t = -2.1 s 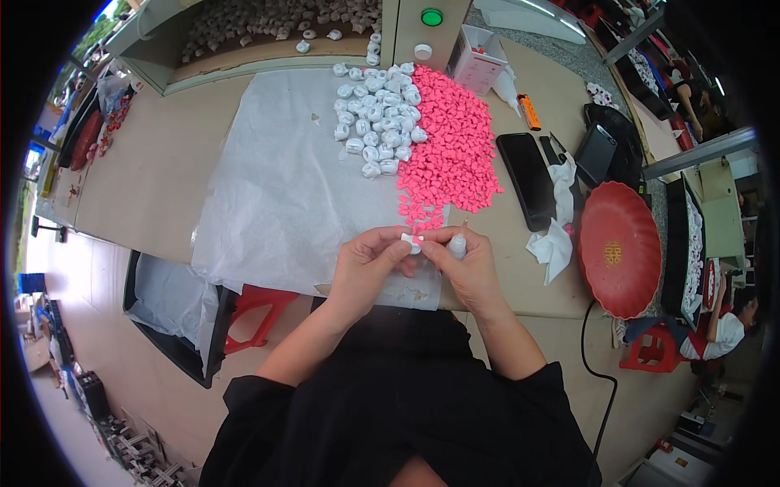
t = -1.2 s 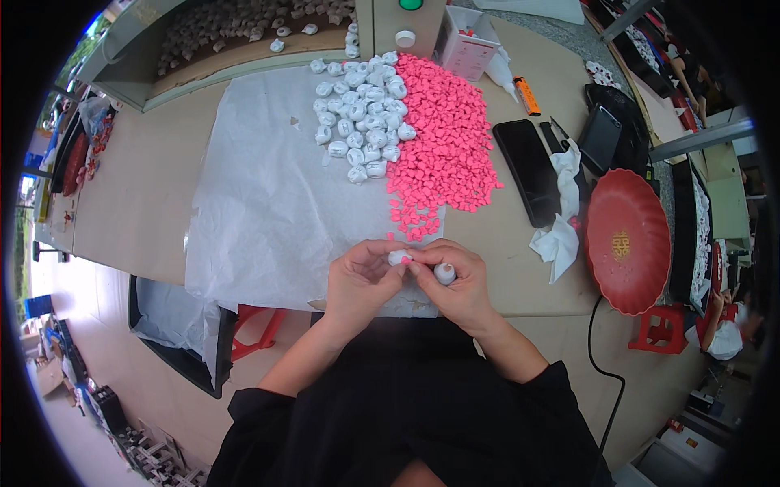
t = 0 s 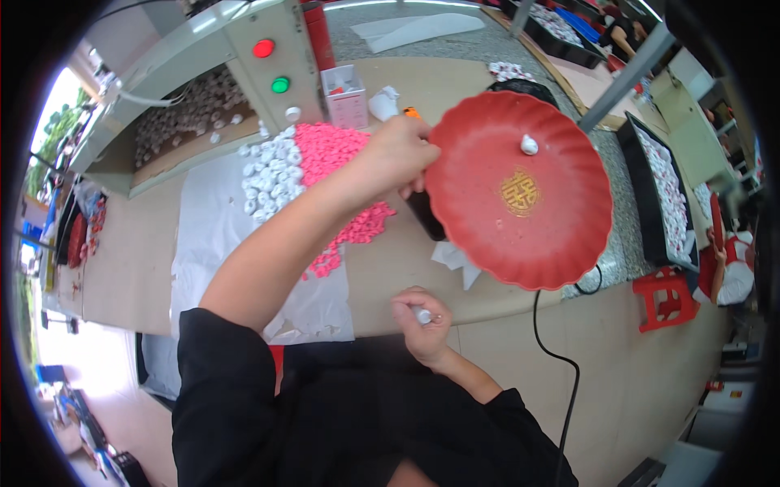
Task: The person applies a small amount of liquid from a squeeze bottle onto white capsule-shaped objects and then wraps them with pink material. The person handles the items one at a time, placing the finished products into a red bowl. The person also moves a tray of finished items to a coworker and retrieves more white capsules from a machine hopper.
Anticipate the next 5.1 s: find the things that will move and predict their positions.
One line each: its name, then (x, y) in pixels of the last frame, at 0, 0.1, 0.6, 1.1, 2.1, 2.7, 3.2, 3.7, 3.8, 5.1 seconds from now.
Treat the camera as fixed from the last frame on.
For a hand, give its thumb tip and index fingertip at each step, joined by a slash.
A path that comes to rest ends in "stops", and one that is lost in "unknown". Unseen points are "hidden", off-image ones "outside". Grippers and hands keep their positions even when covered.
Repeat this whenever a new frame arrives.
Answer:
translucent squeeze bottle: (423, 315) (424, 316) (420, 304) (373, 260) (345, 271) (344, 274) stops
red scalloped bowl: (519, 190) (444, 185) (169, 267) (163, 270) stops
white capsule with pink piece: (529, 145) (482, 117) (170, 257) (139, 291) stops
left hand: (438, 156)/(437, 152) (333, 164)/(336, 158) (140, 311)/(146, 314) (273, 252)/(279, 228) (306, 288)/(301, 269) stops
right hand: (396, 306)/(395, 303) (396, 307)/(394, 305) (398, 296)/(396, 286) (368, 265)/(365, 240) (340, 278)/(348, 259) (337, 281)/(346, 262) (336, 282)/(346, 264) (330, 288)/(342, 266) stops

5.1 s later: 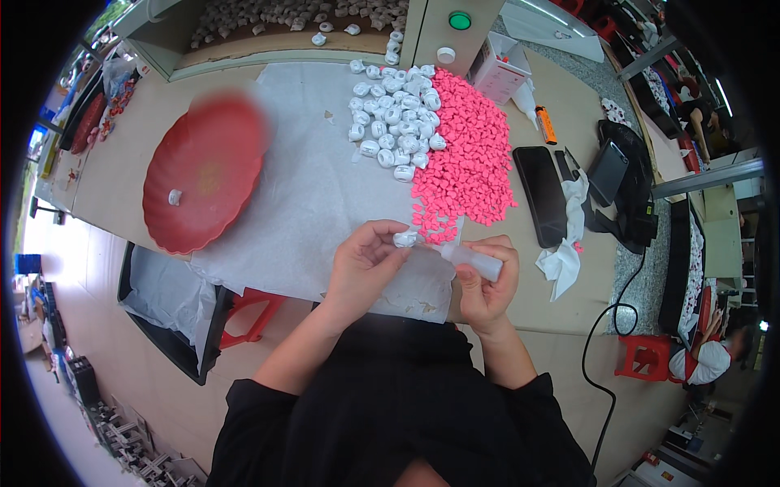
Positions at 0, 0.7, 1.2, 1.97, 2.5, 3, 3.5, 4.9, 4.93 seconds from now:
translucent squeeze bottle: (472, 259) (473, 262) (471, 261) (502, 247) (501, 241) (478, 236) (510, 246) (466, 265) (466, 266)
white capsule: (405, 239) (406, 239) (407, 240) (373, 232) (391, 237) (393, 239) (395, 240) (416, 259) (416, 260)
small pink piece: hidden hidden hidden hidden hidden hidden (474, 241) (423, 262) (423, 262)
left hand: (406, 252)/(407, 228) (409, 252)/(406, 229) (410, 253)/(406, 230) (378, 246)/(373, 223) (393, 252)/(390, 229) unknown
right hand: (455, 266)/(476, 247) (453, 268)/(480, 250) (451, 266)/(477, 248) (495, 254)/(501, 221) (476, 237)/(479, 225) (470, 237)/(467, 227) (482, 238)/(479, 240) (428, 264)/(431, 250) (428, 264)/(430, 250)

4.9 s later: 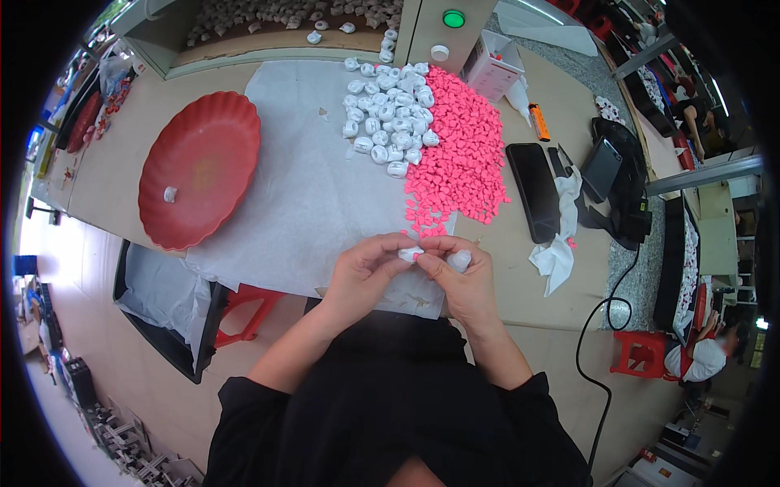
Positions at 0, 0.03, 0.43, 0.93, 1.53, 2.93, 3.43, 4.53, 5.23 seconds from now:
translucent squeeze bottle: (459, 259) (459, 261) (452, 261) (443, 270) (454, 256) (439, 271) (441, 270) (478, 247) (486, 237)
red scalloped bowl: (200, 172) (200, 172) (200, 172) (200, 172) (200, 172) (200, 172) (200, 172) (240, 172) (238, 173)
white capsule with pink piece: (169, 194) (169, 194) (169, 194) (169, 194) (169, 194) (169, 194) (169, 194) (208, 179) (234, 196)
white capsule: (409, 254) (409, 255) (404, 248) (403, 249) (411, 244) (404, 246) (405, 245) (235, 139) (236, 138)
left hand: (402, 263)/(410, 241) (402, 263)/(411, 240) (404, 259)/(412, 240) (404, 258)/(412, 240) (408, 247)/(417, 231) (405, 256)/(418, 233) (408, 253)/(416, 232) (319, 206)/(312, 182) (398, 232)/(403, 213)
right hand: (422, 259)/(424, 245) (421, 259)/(423, 245) (416, 256)/(416, 247) (417, 259)/(416, 248) (422, 248)/(419, 240) (416, 260)/(417, 247) (416, 259)/(418, 247) (474, 247)/(476, 225) (484, 241)/(491, 222)

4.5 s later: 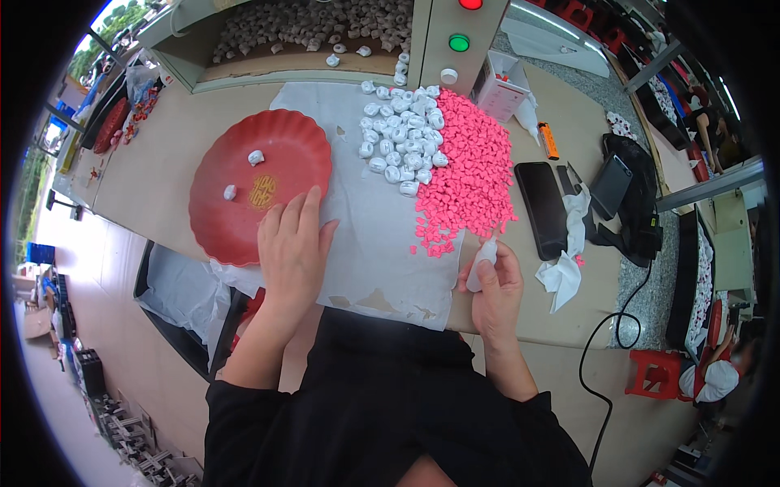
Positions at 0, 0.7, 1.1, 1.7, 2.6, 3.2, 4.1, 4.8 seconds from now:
translucent squeeze bottle: (483, 263) (490, 253) (475, 270) (471, 270) (465, 277) (469, 276) (472, 273) (497, 255)
white capsule with pink piece: (230, 192) (254, 209) stops
white capsule: hidden (402, 239) (410, 249) (411, 250) (411, 249) (409, 248) (410, 250) (407, 261)
left hand: (332, 222)/(326, 199) (406, 248)/(411, 229) (414, 263)/(414, 240) (413, 260)/(415, 239) (414, 261)/(416, 238) (414, 259)/(414, 238) (411, 262)/(415, 239) (411, 279)/(415, 258)
right hand: (479, 263)/(481, 242) (489, 257)/(496, 239) (465, 275)/(478, 258) (457, 275)/(474, 259) (443, 281)/(467, 265) (449, 278)/(471, 264) (457, 276)/(475, 263) (489, 258)/(495, 241)

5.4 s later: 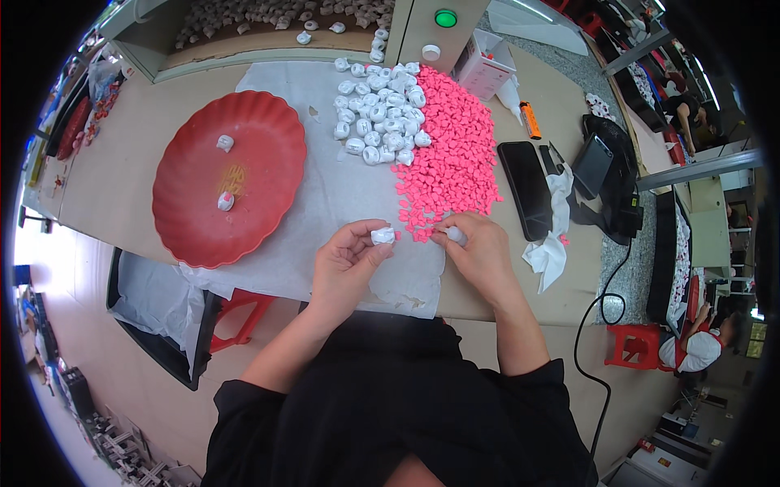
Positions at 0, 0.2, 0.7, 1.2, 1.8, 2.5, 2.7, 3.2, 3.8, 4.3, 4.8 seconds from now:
translucent squeeze bottle: (455, 235) (457, 236) (442, 250) (440, 252) (434, 256) (423, 266) (437, 250) (434, 251) (429, 259) (451, 249) (446, 241)
white capsule: (383, 235) (384, 237) (396, 245) (394, 249) (389, 244) (389, 245) (394, 240) (393, 237) (390, 239) (224, 150) (224, 150)
small pink piece: (434, 231) (442, 230) (402, 254) (400, 253) (394, 246) (395, 248) (398, 237) (398, 237) (396, 241) hidden hidden
handful of white capsules: (373, 142) (373, 142) (373, 142) (373, 142) (373, 142) (373, 142) (373, 142) (373, 142) (373, 142) (381, 135) (396, 177)
left hand: (388, 247)/(385, 224) (389, 248)/(387, 225) (393, 257)/(402, 235) (390, 258)/(397, 238) (388, 252)/(397, 234) (390, 250)/(401, 234) (392, 242)/(400, 228) (396, 243)/(402, 225) (392, 246)/(399, 226) (357, 149)/(351, 124) (377, 170)/(379, 154)
right hand: (441, 238)/(446, 228) (447, 236)/(452, 227) (410, 255)/(415, 244) (407, 254)/(407, 242) (402, 252)/(402, 239) (402, 255)/(404, 243) (408, 244)/(406, 235) (407, 245)/(404, 235) (405, 249)/(406, 237) (421, 240)/(424, 226) (426, 230)/(420, 209)

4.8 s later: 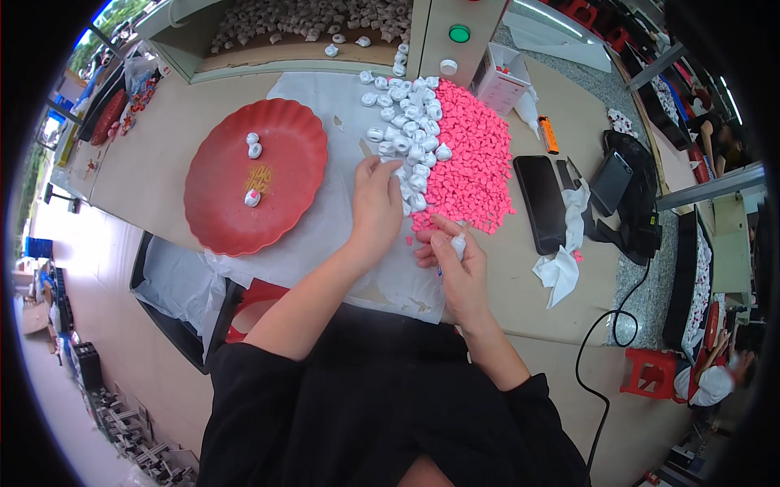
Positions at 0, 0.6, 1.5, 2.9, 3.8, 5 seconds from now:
translucent squeeze bottle: (456, 248) (463, 246) (486, 248) hidden (457, 281) (505, 252)
white capsule: hidden (395, 229) (403, 253) stops
handful of white capsules: (413, 186) (412, 205) stops
left hand: (395, 178)/(398, 163) (394, 240)/(395, 217) (409, 265)/(415, 242) (405, 264)/(406, 243) (405, 264)/(404, 242) (407, 270)/(408, 250)
right hand: (436, 237)/(433, 217) (471, 233)/(463, 223) (481, 253)/(490, 237) unknown

